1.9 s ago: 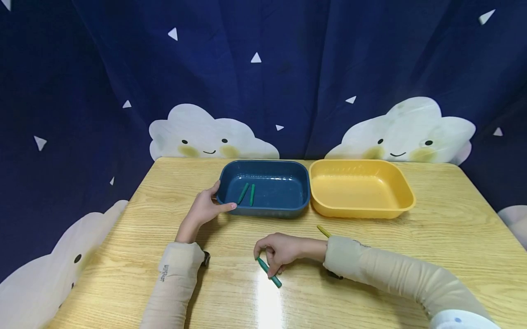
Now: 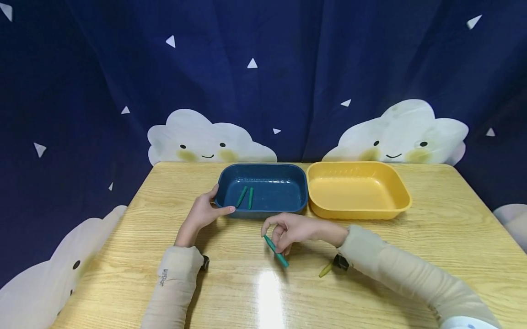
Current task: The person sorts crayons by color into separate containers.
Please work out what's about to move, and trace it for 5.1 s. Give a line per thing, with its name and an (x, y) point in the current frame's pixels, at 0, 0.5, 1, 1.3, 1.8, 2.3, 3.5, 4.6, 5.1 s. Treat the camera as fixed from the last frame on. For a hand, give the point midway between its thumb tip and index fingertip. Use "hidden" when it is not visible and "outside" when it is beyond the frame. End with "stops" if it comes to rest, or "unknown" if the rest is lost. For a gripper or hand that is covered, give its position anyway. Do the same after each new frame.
green crayon: (276, 251) (279, 232) (274, 211) (271, 200) (266, 189) (261, 178) (249, 170) (257, 190) (257, 194)
right hand: (272, 244) (274, 225) (271, 203) (269, 193) (263, 181) (258, 172) (247, 164) (256, 184) (254, 182)

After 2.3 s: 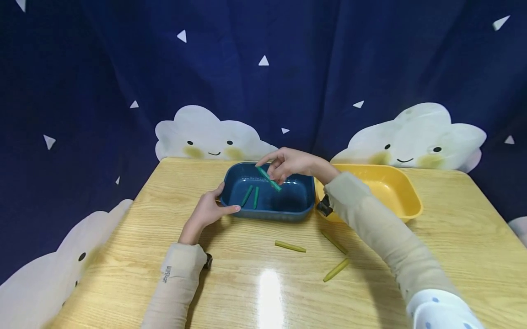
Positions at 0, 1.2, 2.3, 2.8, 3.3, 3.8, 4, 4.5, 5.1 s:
green crayon: (269, 178) (256, 169) (264, 190) (263, 194) stops
right hand: (265, 172) (254, 163) (262, 184) (260, 182) (252, 170) (254, 164) (255, 167) (262, 181) (289, 196)

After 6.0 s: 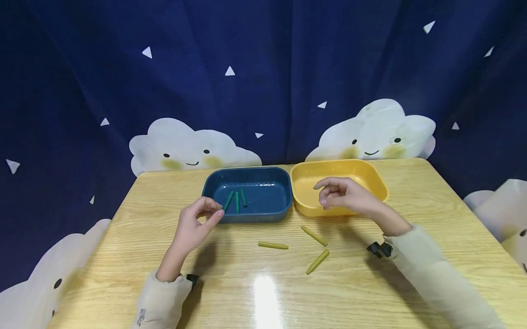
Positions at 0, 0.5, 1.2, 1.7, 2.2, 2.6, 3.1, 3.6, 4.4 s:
yellow crayon: (273, 245) (273, 245) (273, 245) (273, 245) (273, 245) (273, 245) (273, 245) (273, 245) (282, 237)
left hand: (224, 211) (228, 216) (235, 218) (246, 222) (248, 221) (257, 225) (269, 242) (265, 245) (276, 235)
right hand: (320, 197) (348, 190) (378, 181) stops

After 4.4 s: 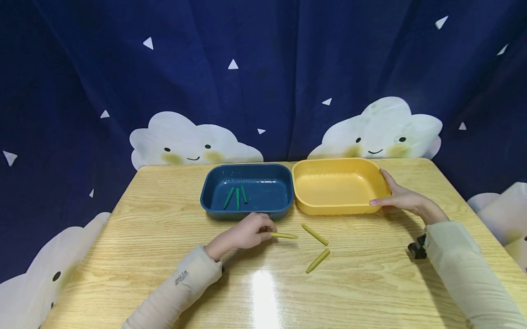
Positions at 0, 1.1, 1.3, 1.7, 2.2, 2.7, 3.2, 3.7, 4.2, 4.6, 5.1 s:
yellow crayon: (282, 235) (310, 187) (313, 182) (322, 170) (334, 155) (346, 151) (355, 153) (353, 163) (348, 179) (345, 186) (345, 188)
left hand: (276, 234) (298, 186) (301, 180) (310, 168) (322, 153) (334, 148) (345, 149) (346, 156) (344, 168) (344, 171) (356, 160)

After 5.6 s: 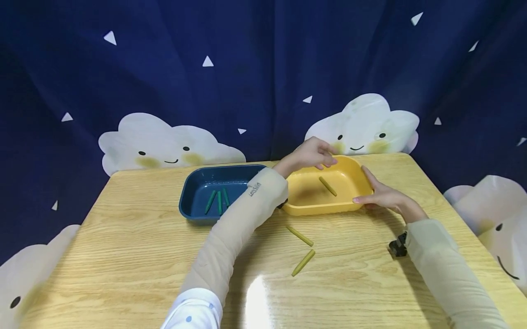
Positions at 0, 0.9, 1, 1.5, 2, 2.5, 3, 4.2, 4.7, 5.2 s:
yellow crayon: (300, 235) (300, 235) (300, 235) (300, 235) (300, 235) (300, 235) (299, 236) (305, 230) (306, 220) (307, 206)
left hand: (339, 158) (329, 188) (326, 193) (313, 211) (303, 230) (297, 234) (289, 242) (297, 220) (302, 207) (303, 194)

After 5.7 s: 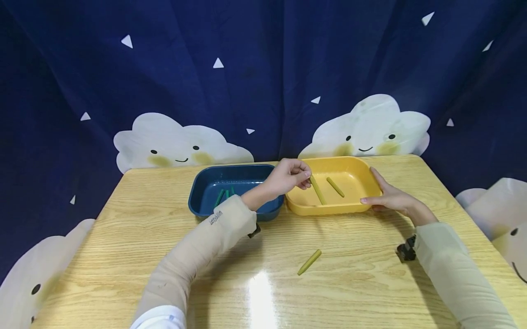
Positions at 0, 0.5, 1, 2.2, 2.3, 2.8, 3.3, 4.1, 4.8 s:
yellow crayon: (317, 189) (321, 177) (328, 165) (336, 156) (336, 155) (338, 157) (335, 174) (342, 181) (342, 181)
left hand: (313, 176) (318, 164) (324, 153) (336, 144) (335, 143) (337, 146) (331, 164) (336, 167) (342, 161)

